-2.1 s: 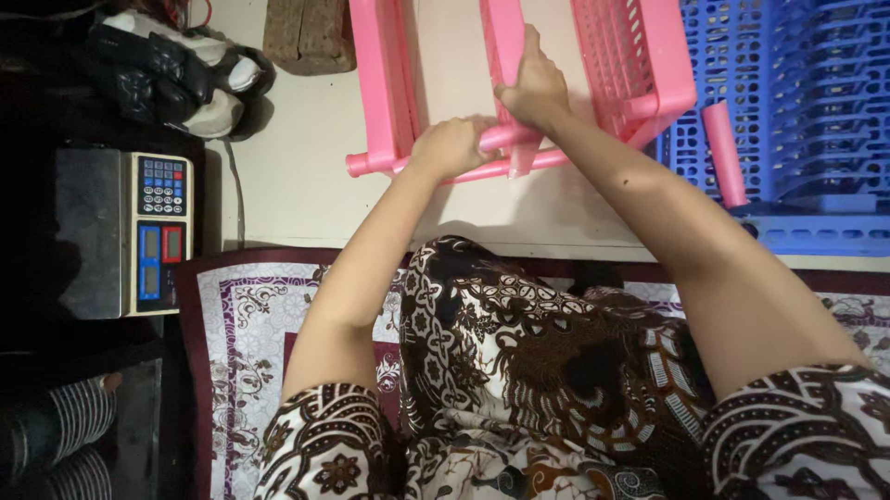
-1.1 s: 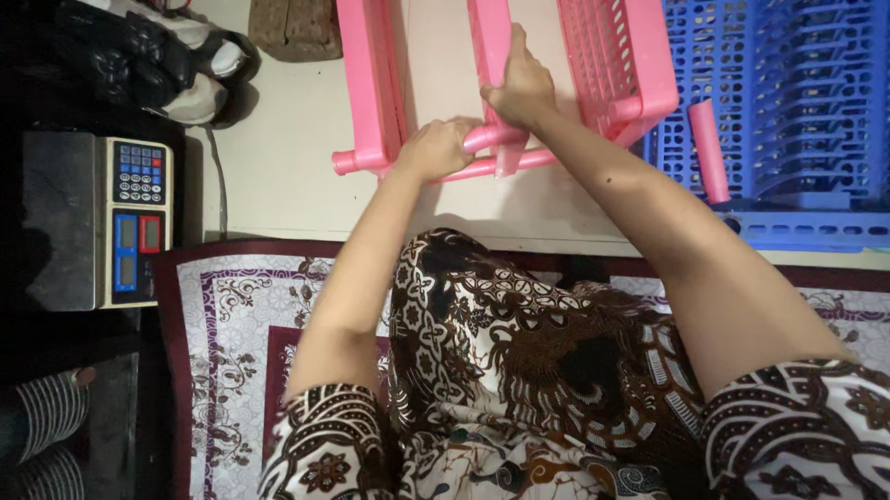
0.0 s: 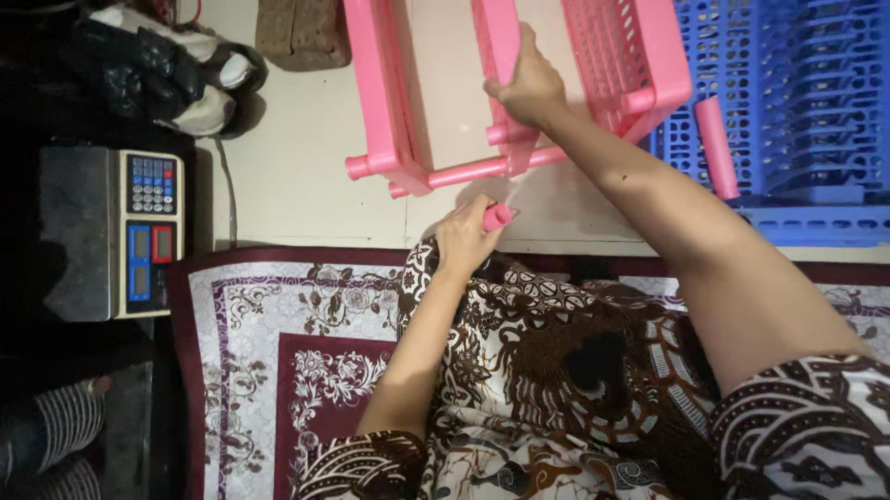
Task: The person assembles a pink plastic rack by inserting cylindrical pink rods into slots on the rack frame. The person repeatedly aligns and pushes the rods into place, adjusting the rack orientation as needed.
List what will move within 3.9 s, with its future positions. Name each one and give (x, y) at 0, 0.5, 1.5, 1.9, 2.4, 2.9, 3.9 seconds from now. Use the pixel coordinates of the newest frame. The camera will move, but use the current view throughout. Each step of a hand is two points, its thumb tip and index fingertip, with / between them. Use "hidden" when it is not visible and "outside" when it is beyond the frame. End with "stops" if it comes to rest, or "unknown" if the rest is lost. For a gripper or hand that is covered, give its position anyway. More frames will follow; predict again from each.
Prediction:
pink three-tier plastic rack: (509, 76) (492, 72) (492, 72) (492, 72) (492, 72) (492, 72) (463, 55)
pink plastic rod: (494, 218) (495, 222) (681, 97) (680, 117) (679, 155) (670, 130) (670, 130)
small pink end cap: (356, 168) (356, 168) (356, 168) (356, 168) (356, 168) (356, 168) (339, 151)
left hand: (508, 218)/(489, 207) (494, 200)/(487, 208) (509, 212)/(505, 204) (509, 217)/(505, 208) (479, 212)/(483, 203) (343, 218)/(348, 208) (350, 163)/(335, 143)
right hand: (489, 86)/(525, 16) (496, 180)/(501, 132) (685, 141)/(698, 129) (697, 154)/(720, 132) (628, 169)/(644, 150) (432, 153)/(411, 132) (386, 131)/(333, 124)

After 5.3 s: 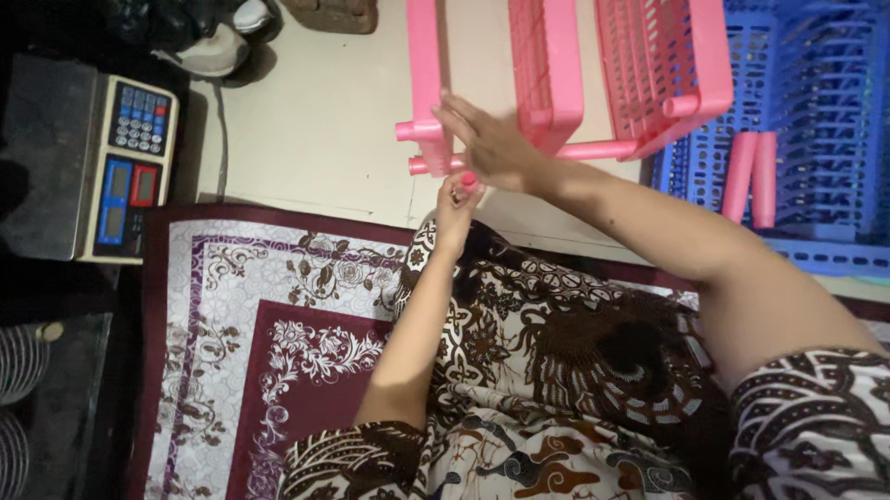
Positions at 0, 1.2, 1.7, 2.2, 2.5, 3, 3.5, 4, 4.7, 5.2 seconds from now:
pink three-tier plastic rack: (553, 72) (553, 72) (554, 63) (549, 100) (550, 109) (546, 73) (546, 60) (524, 57) (563, 48) (537, 90)
small pink end cap: (469, 181) hidden (714, 164) stops
pink plastic rod: (591, 150) (591, 150) (591, 150) (591, 150) (591, 150) (591, 150) (591, 150) (549, 171) (625, 124) (683, 16)
pink plastic rod: (477, 167) (477, 167) (477, 167) (477, 167) (477, 167) (479, 166) (472, 166) (441, 165) (431, 105) (357, 50)
left hand: (482, 190)/(471, 178) (505, 197)/(503, 187) (504, 194)/(504, 186) (505, 203)/(504, 194) (506, 200)/(509, 181) (497, 175)/(506, 149) (493, 166)/(496, 147) (474, 177)/(468, 152) (489, 141)/(473, 106) (444, 113)/(404, 63)
right hand: (471, 153)/(439, 111) (664, 136)/(681, 128) (652, 108)/(716, 84) (652, 110)/(712, 91) (644, 142)/(726, 109) (600, 199)/(626, 156) (605, 201)/(607, 170) (589, 212)/(589, 168) (685, 155)/(692, 118) (819, 108)/(883, 32)

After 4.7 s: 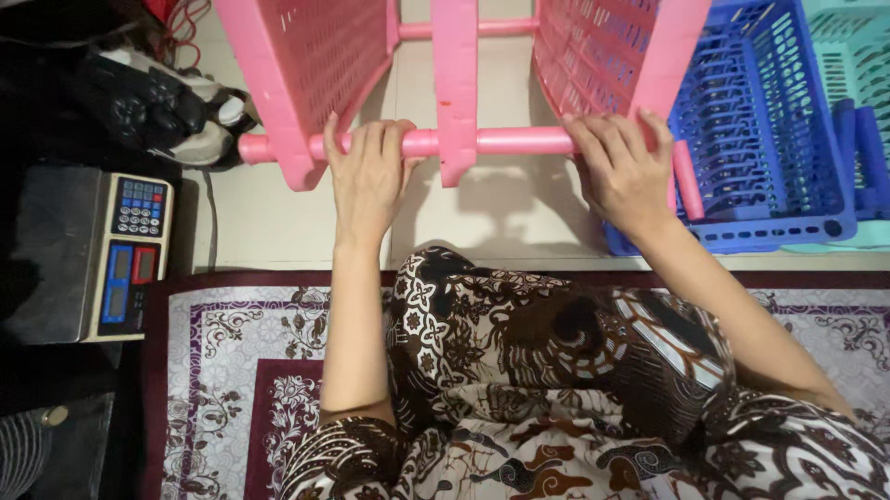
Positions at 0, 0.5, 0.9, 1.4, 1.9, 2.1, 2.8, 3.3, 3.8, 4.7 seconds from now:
pink three-tier plastic rack: (456, 69) (421, 69) outside outside outside outside outside outside outside outside
pink plastic rod: (542, 140) (552, 59) outside outside outside outside outside outside outside outside
pink plastic rod: (382, 143) (305, 111) (245, 20) outside outside outside (167, 37) (179, 3) (217, 16) (173, 11)
left hand: (423, 154)/(405, 126) (365, 112)/(330, 78) (315, 36)/outside outside outside outside outside outside outside outside
right hand: (579, 149)/(572, 117) (621, 83)/(630, 26) outside outside outside outside outside outside outside outside

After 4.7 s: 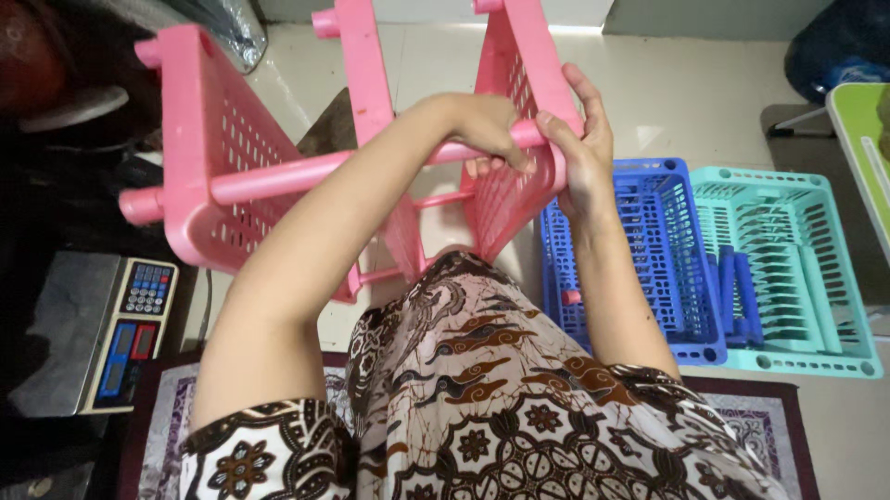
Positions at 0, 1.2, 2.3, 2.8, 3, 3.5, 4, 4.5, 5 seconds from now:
pink three-tier plastic rack: (382, 146) (393, 148) (380, 147) (379, 145) (376, 145) (374, 141) (371, 141) (381, 158) (407, 175)
pink plastic rod: (473, 143) (463, 108) (437, 118) (437, 122) (429, 119) (428, 121) (425, 151) (465, 193) (583, 247)
pink plastic rod: (285, 176) (299, 137) (290, 154) (286, 157) (284, 154) (280, 156) (280, 152) (283, 160) (294, 161)
left hand: (527, 174)/(499, 169) (382, 96)/(361, 67) (332, 112)/(330, 136) (328, 119)/(325, 141) (326, 115)/(327, 136) (323, 116)/(323, 139) (323, 114)/(322, 136) (324, 122)/(324, 136) (336, 121)/(337, 132)
right hand: (543, 116)/(568, 66) (562, 80)/(586, 44) (418, 128)/(410, 107) (423, 153)/(407, 137) (419, 125)/(405, 105) (419, 153)/(416, 143) (432, 150)/(415, 142) (448, 192)/(454, 182) (545, 258)/(554, 246)

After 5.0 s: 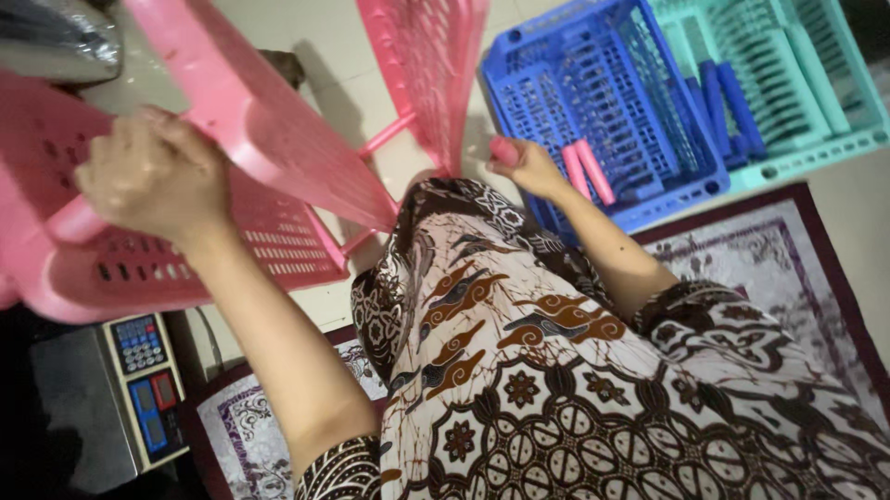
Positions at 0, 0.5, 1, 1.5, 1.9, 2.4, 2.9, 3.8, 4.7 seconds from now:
pink three-tier plastic rack: (278, 146) (296, 129) (296, 123) (292, 121) (291, 122) (280, 121) (277, 122) (200, 119) (175, 120)
small pink end cap: hidden hidden hidden hidden (542, 142) (547, 108) (418, 203) stops
pink plastic rod: (508, 153) (557, 170) (547, 183) (544, 171) (544, 175) stops
pink plastic rod: (125, 187) (134, 175) (136, 174) (124, 176) (128, 174) (116, 177) (102, 171) (78, 133) (100, 153)
left hand: (143, 118)/(165, 128) (149, 120)/(176, 133) (149, 123)/(176, 136) (135, 121)/(166, 136) (136, 123)/(164, 136) (122, 122)/(156, 130) (115, 111)/(140, 111) (97, 31)/(120, 80) (145, 120)/(105, 105)
right hand: (491, 167)/(497, 150) (550, 183)/(564, 161) (555, 203)/(558, 181) (546, 177)/(566, 152) (537, 174)/(539, 154) (530, 172)/(549, 136) (490, 153)/(486, 141) (204, 133)/(109, 15) (218, 139)/(99, 41)

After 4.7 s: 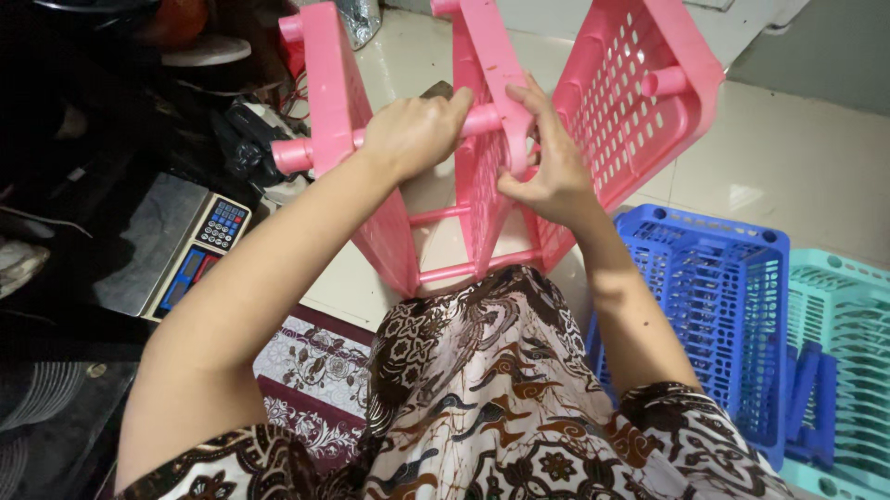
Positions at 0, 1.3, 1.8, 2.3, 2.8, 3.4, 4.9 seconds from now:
pink three-tier plastic rack: (489, 146) (516, 145) (507, 141) (490, 150) (498, 147) (491, 145) (501, 148)
pink plastic rod: (420, 129) (353, 142) (445, 127) (443, 114) (457, 114) (453, 111) (443, 124)
left hand: (462, 130)/(451, 108) (425, 139)/(405, 125) (420, 113)/(397, 92) (353, 105)/(351, 78) (361, 120)/(352, 77) (354, 118)/(350, 75) (357, 98)/(351, 68)
right hand: (507, 174)/(514, 89) (573, 171)/(602, 73) (546, 170)/(566, 85) (472, 123)/(483, 59) (418, 136)/(413, 115) (427, 152)/(443, 135) (442, 140)/(422, 76)

